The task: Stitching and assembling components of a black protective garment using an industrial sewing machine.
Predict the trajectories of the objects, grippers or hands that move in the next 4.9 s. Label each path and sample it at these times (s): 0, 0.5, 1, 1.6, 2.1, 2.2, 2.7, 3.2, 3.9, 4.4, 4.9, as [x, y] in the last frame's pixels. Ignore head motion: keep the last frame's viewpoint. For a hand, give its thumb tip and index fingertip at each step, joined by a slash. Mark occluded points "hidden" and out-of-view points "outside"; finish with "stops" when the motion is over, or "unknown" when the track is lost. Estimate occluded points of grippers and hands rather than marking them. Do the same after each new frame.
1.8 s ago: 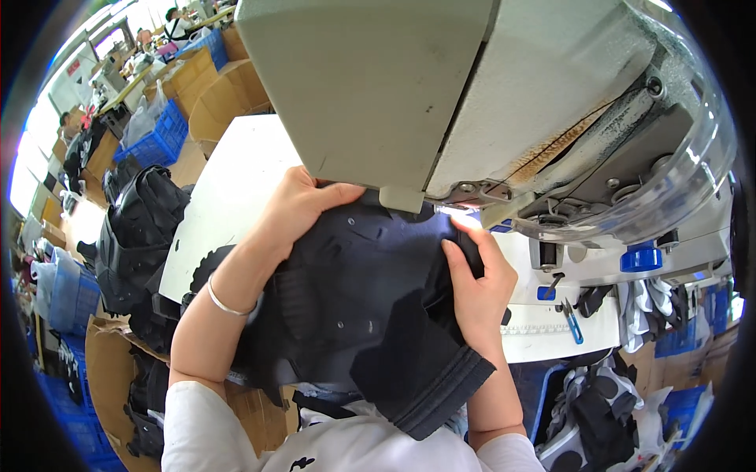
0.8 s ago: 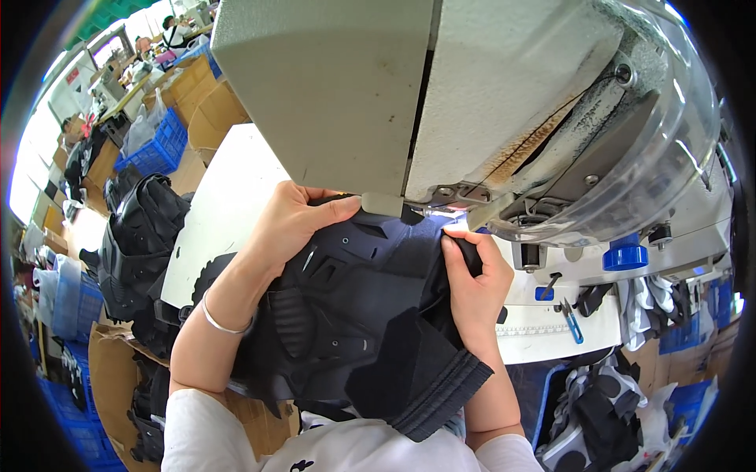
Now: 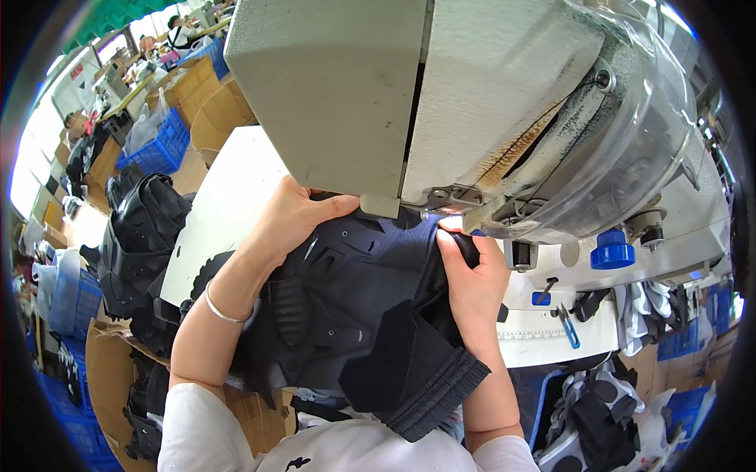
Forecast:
black molded armor shell: [324, 307] [323, 306] [330, 308] [326, 309] [333, 314] [334, 314] [334, 306] [337, 306] [341, 302] [335, 290] [341, 292]
black fabric panel with elastic strap: [439, 360] [439, 361] [446, 356] [453, 348] [459, 354] [461, 351] [461, 335] [466, 334] [467, 324] stops
left hand: [357, 198]/[357, 186] [354, 199]/[357, 190] [358, 200]/[361, 197] [358, 200]/[364, 208] [358, 200]/[362, 210] [357, 200]/[361, 209] [357, 192]/[363, 204] [360, 196]/[364, 208] [361, 188]/[363, 198] [362, 187]/[371, 194] [357, 185]/[365, 189]
right hand: [445, 241]/[450, 233] [448, 236]/[458, 246] [451, 240]/[455, 231] [458, 237]/[461, 225] [458, 237]/[466, 225] [456, 237]/[465, 223] [450, 247]/[469, 225] [454, 265]/[474, 232] [457, 249]/[471, 233] [448, 252]/[470, 235] [450, 252]/[476, 231]

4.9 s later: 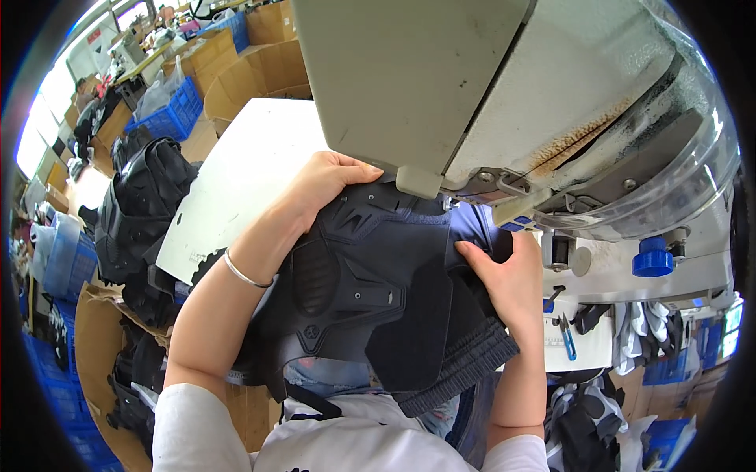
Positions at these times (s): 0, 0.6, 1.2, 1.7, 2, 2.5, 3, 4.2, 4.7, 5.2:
black molded armor shell: [343, 276] [341, 259] [344, 253] [333, 258] [325, 253] [325, 250] [318, 251] [315, 253] [314, 246] [321, 235]
black fabric panel with elastic strap: [476, 316] [476, 304] [477, 292] [484, 274] [500, 267] [509, 277] [506, 274] [505, 277] [510, 271] [509, 266]
left hand: [373, 167]/[380, 171] [378, 166]/[385, 171] [374, 166]/[376, 158] [348, 153]/[342, 124] [394, 375]/[390, 372] [376, 284]/[372, 260] [400, 378]/[408, 380] [408, 320]/[418, 300] [413, 312]/[421, 292] [422, 307]/[437, 282]
right hand: [465, 245]/[492, 227] [470, 236]/[487, 224] [472, 225]/[481, 216] [509, 291]/[556, 265] [486, 338]/[490, 293] [452, 315]/[472, 292] [439, 310]/[453, 285] [438, 310]/[457, 288] [445, 303]/[458, 283] [451, 290]/[458, 269]

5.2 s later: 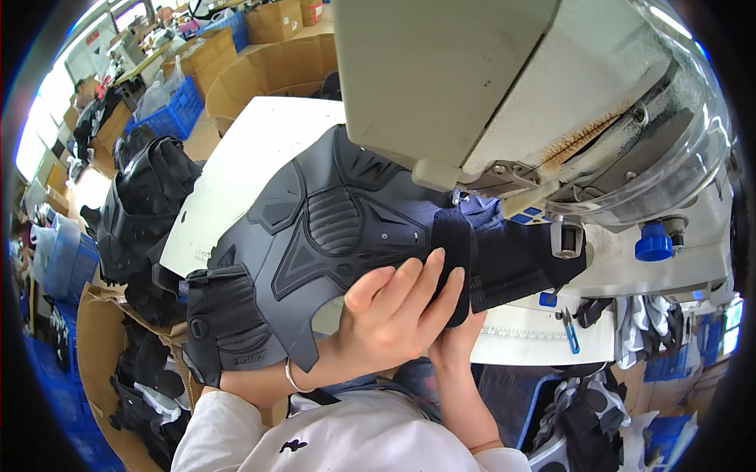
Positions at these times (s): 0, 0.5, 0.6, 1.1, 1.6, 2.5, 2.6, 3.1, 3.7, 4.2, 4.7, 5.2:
black molded armor shell: [331, 229] [330, 224] [331, 225] [325, 215] [324, 189] [322, 169] [324, 169] [326, 169] [239, 316] [78, 268] [103, 374] hidden
black fabric panel with elastic strap: [514, 260] [503, 262] [508, 263] [502, 266] [492, 267] [482, 269] [483, 269] [482, 270] [385, 331] [33, 255] [130, 418] hidden
left hand: [432, 299]/[446, 273] [422, 295]/[442, 270] [428, 300]/[446, 277] [422, 297]/[439, 281] [408, 285]/[429, 271] [390, 254]/[412, 244] [391, 255]/[412, 243] [389, 257]/[408, 241] [278, 263]/[279, 239] unknown
right hand: [458, 284]/[463, 263] [436, 285]/[447, 265] [437, 285]/[448, 265] [422, 287]/[427, 269] [418, 284]/[424, 263] [402, 269]/[407, 254] [403, 270]/[409, 253] [405, 273]/[422, 252] [342, 362]/[356, 317] [292, 368]/[289, 320] [328, 337]/[321, 311] [395, 367]/[388, 352]

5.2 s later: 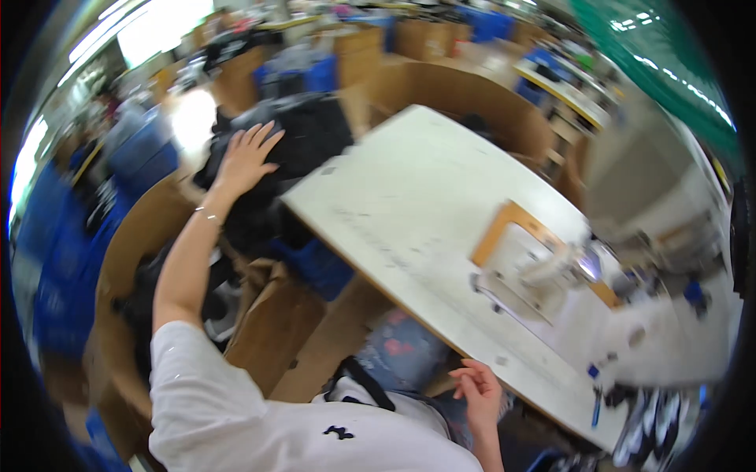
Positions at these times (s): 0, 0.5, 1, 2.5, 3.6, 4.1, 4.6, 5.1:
black molded armor shell: [283, 136] [351, 162] [409, 188] [422, 175] [422, 175] [422, 175] [412, 193] [446, 254]
black fabric panel with elastic strap: hidden outside outside outside outside [554, 422] [560, 326] [567, 317]
left hand: [273, 166]/[278, 132] [411, 114]/[418, 108] [465, 143]/[459, 141] outside [534, 450]/[526, 452] [551, 424]/[547, 417] [474, 167]/[464, 145] [521, 185]/[511, 188]
right hand: [464, 376]/[464, 362] outside outside outside unknown

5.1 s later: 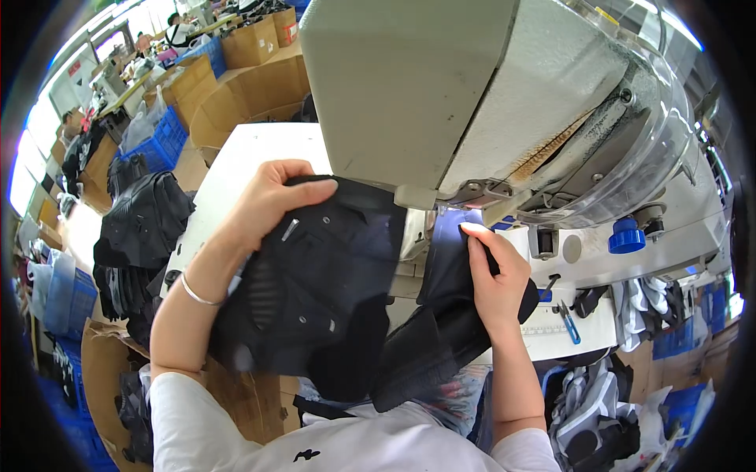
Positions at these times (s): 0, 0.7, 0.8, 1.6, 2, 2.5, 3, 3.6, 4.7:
black molded armor shell: [301, 289] [332, 303] [330, 305] [323, 298] [315, 302] [321, 311] [319, 306] [327, 309] [337, 313]
left hand: [331, 183]/[324, 191] [363, 205]/[368, 190] [364, 205]/[368, 192] [405, 233]/[388, 191] [415, 248]/[397, 199] [412, 241]/[395, 198] [413, 232]/[403, 186] [416, 233]/[408, 195] [421, 228]/[412, 193]
right hand: [472, 243]/[469, 228] [463, 248]/[461, 232] [463, 249]/[460, 231] [461, 255]/[447, 232] [467, 252]/[459, 230] [463, 250]/[458, 227] [468, 245]/[464, 226] [468, 246]/[464, 228] [469, 239]/[465, 220]

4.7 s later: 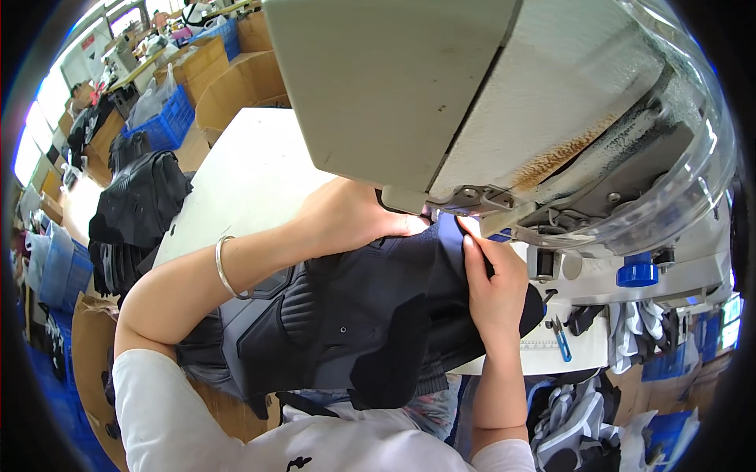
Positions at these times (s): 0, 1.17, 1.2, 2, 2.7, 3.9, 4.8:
black molded armor shell: [324, 309] [323, 312] [324, 312] [323, 300] [321, 300] [323, 281] [330, 276]
black fabric panel with elastic strap: [454, 316] [463, 319] [462, 319] [470, 315] [469, 312] [474, 303] [480, 294]
left hand: [418, 229]/[413, 190] [417, 241]/[413, 197] [417, 241]/[413, 197] [420, 226]/[423, 197] [417, 235]/[417, 195] [419, 214]/[426, 191] [428, 199]/[434, 171]
right hand: [469, 245]/[467, 225] [453, 254]/[470, 230] [453, 254]/[471, 230] [460, 250]/[475, 228] [454, 254]/[475, 237] [462, 238]/[471, 214] [473, 235]/[473, 216]

